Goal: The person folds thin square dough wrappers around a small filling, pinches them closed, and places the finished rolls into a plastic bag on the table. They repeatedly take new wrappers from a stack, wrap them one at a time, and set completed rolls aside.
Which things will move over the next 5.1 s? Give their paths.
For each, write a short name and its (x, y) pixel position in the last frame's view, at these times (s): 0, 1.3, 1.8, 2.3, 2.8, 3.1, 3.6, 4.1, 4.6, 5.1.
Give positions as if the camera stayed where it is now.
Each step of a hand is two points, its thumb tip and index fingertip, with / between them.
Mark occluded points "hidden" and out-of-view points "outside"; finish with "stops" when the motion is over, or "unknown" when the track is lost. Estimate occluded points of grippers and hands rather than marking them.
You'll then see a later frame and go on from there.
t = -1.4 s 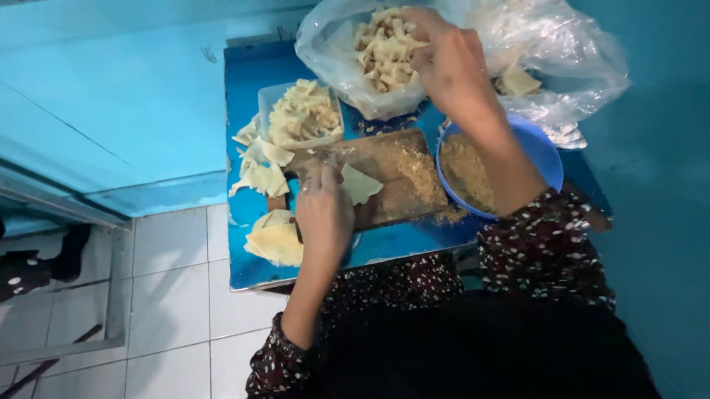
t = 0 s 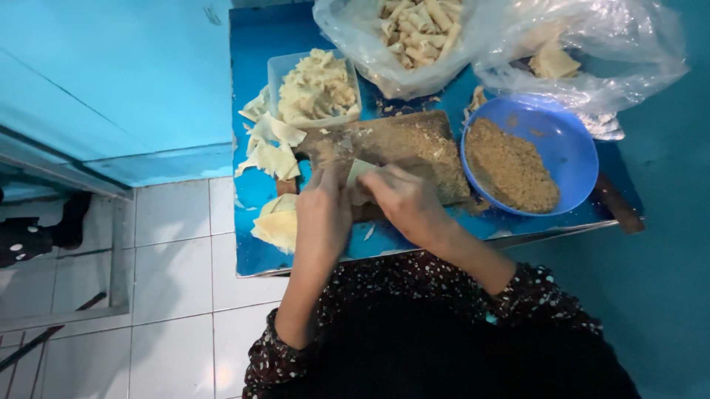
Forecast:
small dough wrapper roll: (361, 177) (368, 179) (365, 172) (366, 171) (369, 178) (368, 176) (367, 178) (369, 165) hidden hidden
stack of thin dough wrappers: (276, 224) (276, 224) (276, 224) (276, 224) (276, 224) (276, 224) (276, 224) (276, 224) (294, 226) (299, 236)
left hand: (344, 188)/(343, 166) (357, 209)/(360, 189) (357, 188)/(352, 185) (353, 191)/(353, 184) (361, 187)/(357, 177) (363, 188)/(359, 178) (353, 191)/(356, 166) (266, 216)/(258, 198) (287, 226)/(274, 215) (285, 237)/(280, 237)
right hand: (369, 193)/(363, 180) (390, 196)/(377, 182) (378, 181)/(380, 176) (384, 187)/(382, 179) (384, 189)/(376, 178) (378, 192)/(380, 184) (377, 176)/(379, 166) (374, 152)/(382, 138) (437, 43)/(423, 13) (304, 218)/(304, 203)

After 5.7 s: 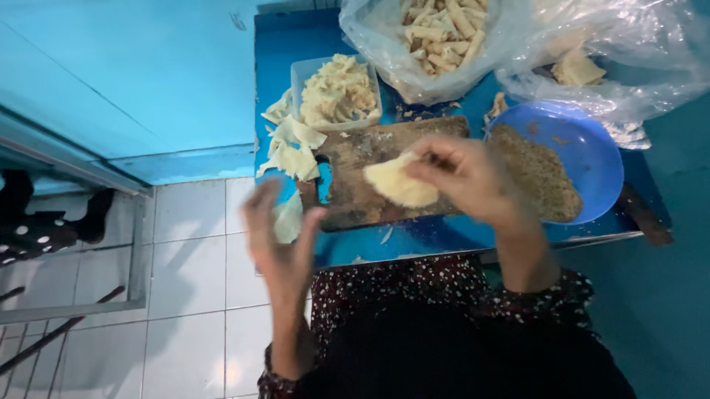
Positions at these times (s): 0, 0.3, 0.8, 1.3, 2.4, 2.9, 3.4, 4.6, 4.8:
stack of thin dough wrappers: (401, 181) (357, 203) (368, 193) (371, 199) (325, 229) (328, 228) (340, 219) (324, 223) (338, 222)
thin square dough wrapper: hidden hidden hidden hidden (373, 178) (424, 145) (381, 161) stops
left hand: (322, 210)/(278, 184) (346, 200)/(353, 198) (371, 213)/(364, 206) (373, 210)/(367, 206) (310, 221)/(318, 207) (315, 219)/(324, 206) (331, 220)/(337, 211) (301, 225)/(317, 225) (324, 231)/(331, 237)
right hand: (413, 174)/(407, 163) (376, 196)/(382, 156) (389, 207)/(385, 198) (389, 211)/(385, 206) (390, 197)/(377, 184) (438, 129)/(431, 127) (388, 198)/(389, 182) (394, 201)/(388, 187) (389, 211)/(386, 182)

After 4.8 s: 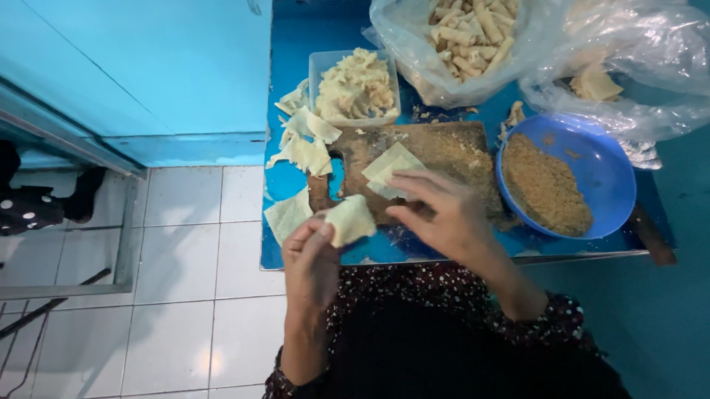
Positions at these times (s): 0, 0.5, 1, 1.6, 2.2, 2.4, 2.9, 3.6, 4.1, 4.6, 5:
stack of thin dough wrappers: (349, 221) (370, 227) (388, 227) (328, 232) (328, 233) (330, 238) (397, 213) (350, 237) (335, 231) stops
torn thin dough wrapper: hidden hidden hidden (444, 191) (403, 188) stops
small dough wrapper scrap: hidden hidden hidden hidden hidden hidden hidden (318, 125) (317, 129) (306, 121) (301, 119)
left hand: (327, 227)/(333, 234) (365, 227)/(359, 226) (371, 226)/(374, 232) (299, 231)/(306, 237) (301, 230)/(307, 240) (307, 237)/(314, 244) (386, 227)/(375, 221) (287, 165)/(280, 136) (321, 119)/(320, 100) (319, 131)/(321, 96) (313, 120)/(305, 109)
right hand: (394, 211)/(393, 182) (394, 229)/(399, 208) (399, 228)/(400, 216) (462, 185)/(455, 177) (394, 214)/(399, 192) (464, 185)/(458, 168) (412, 223)/(409, 198) (365, 241)/(364, 226) (345, 153)/(339, 137) (309, 124)/(312, 117) (299, 130)/(304, 118)

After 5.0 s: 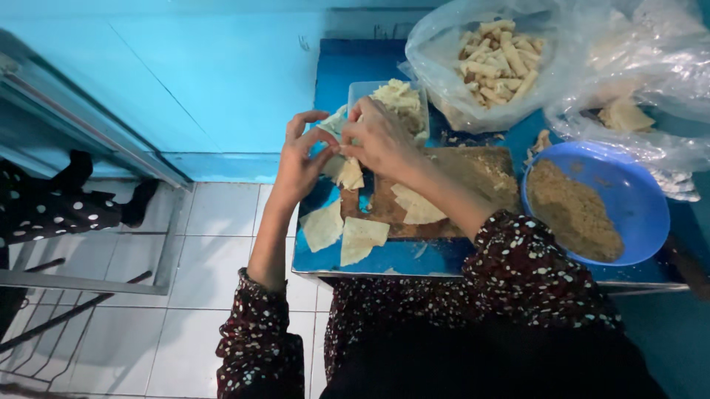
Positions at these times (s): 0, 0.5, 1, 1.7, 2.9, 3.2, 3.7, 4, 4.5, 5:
stack of thin dough wrappers: (362, 238) (362, 238) (362, 238) (362, 238) hidden hidden (356, 237) (354, 232) (351, 252) (422, 241)
small dough wrapper scrap: (336, 140) (353, 150) (394, 127) (410, 186) (430, 193) (434, 195) (426, 193) stops
left hand: (347, 141)/(340, 131) (356, 144)/(353, 138) (342, 144)/(347, 132) (402, 185)/(398, 169) (415, 184)/(417, 177) (415, 180)/(422, 173) (329, 215)/(327, 195) (351, 255)/(336, 247) (342, 256)/(337, 242) (408, 263)/(383, 257)
right hand: (333, 150)/(339, 139) (353, 143)/(363, 139) (391, 115)/(392, 116) (430, 188)/(428, 173) (440, 200)/(442, 195) (453, 201)/(454, 191) (365, 247)/(361, 233) (359, 238)/(363, 218) (351, 253)/(352, 235) (429, 247)/(425, 222)

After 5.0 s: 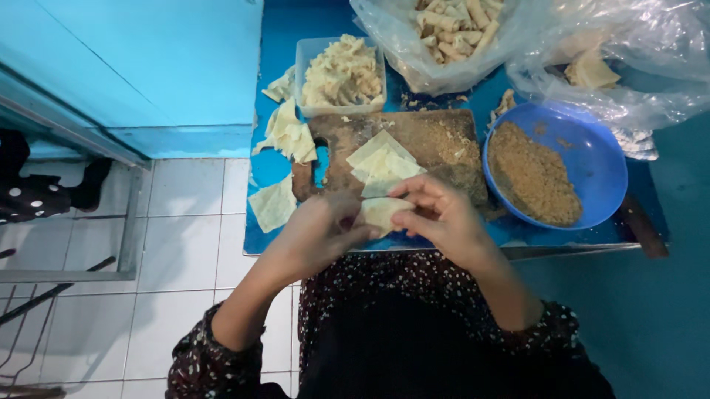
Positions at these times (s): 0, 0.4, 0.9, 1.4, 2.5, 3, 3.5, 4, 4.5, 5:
stack of thin dough wrappers: (383, 215) (401, 190) (390, 184) (400, 178) (408, 174) (405, 181) stops
left hand: (375, 236)/(349, 232) (385, 203)/(377, 190) (369, 203)/(370, 193) (382, 203)/(385, 170) (395, 197)/(398, 171) (391, 207)/(392, 176) (388, 207)/(391, 179) stops
right hand: (397, 218)/(392, 192) (407, 194)/(405, 169) (402, 194)/(406, 148) (407, 137)/(385, 110) (395, 109)/(389, 98) (450, 175)/(406, 157) (443, 149)/(399, 130) (386, 120)/(378, 108) (385, 128)/(386, 107) (439, 165)/(391, 148)

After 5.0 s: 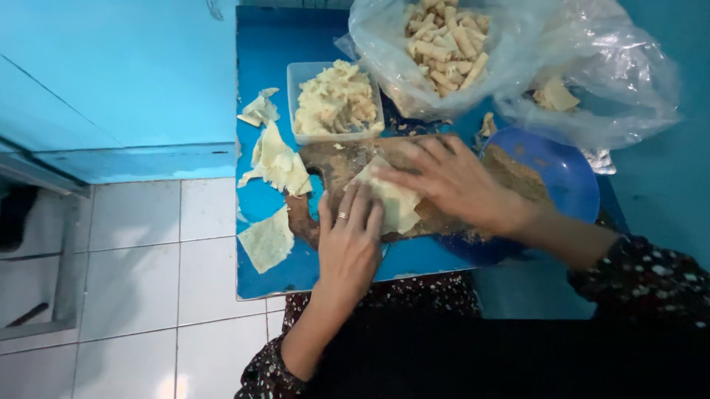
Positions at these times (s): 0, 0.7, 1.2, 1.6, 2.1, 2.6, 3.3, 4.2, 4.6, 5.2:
stack of thin dough wrappers: (394, 204) (377, 199) (381, 205) (381, 205) (381, 205) (382, 205) (386, 204) (385, 202) (384, 197) (381, 193)
left hand: (370, 227)/(375, 199) (339, 211)/(342, 183) (319, 236)/(311, 224) (339, 226)/(329, 224) (350, 230)/(345, 229) (364, 227)/(361, 218) (362, 238)/(365, 219) (370, 205)/(365, 202) (372, 207)/(363, 203) (368, 208)/(369, 193)
right hand: (421, 183)/(376, 170) (472, 192)/(460, 167) (474, 216)/(477, 196) (397, 210)/(405, 192) (425, 228)/(406, 212) (407, 226)/(401, 214) (393, 247)/(393, 220) (394, 208)/(398, 200) (391, 218)/(393, 208) (387, 205)/(389, 194)

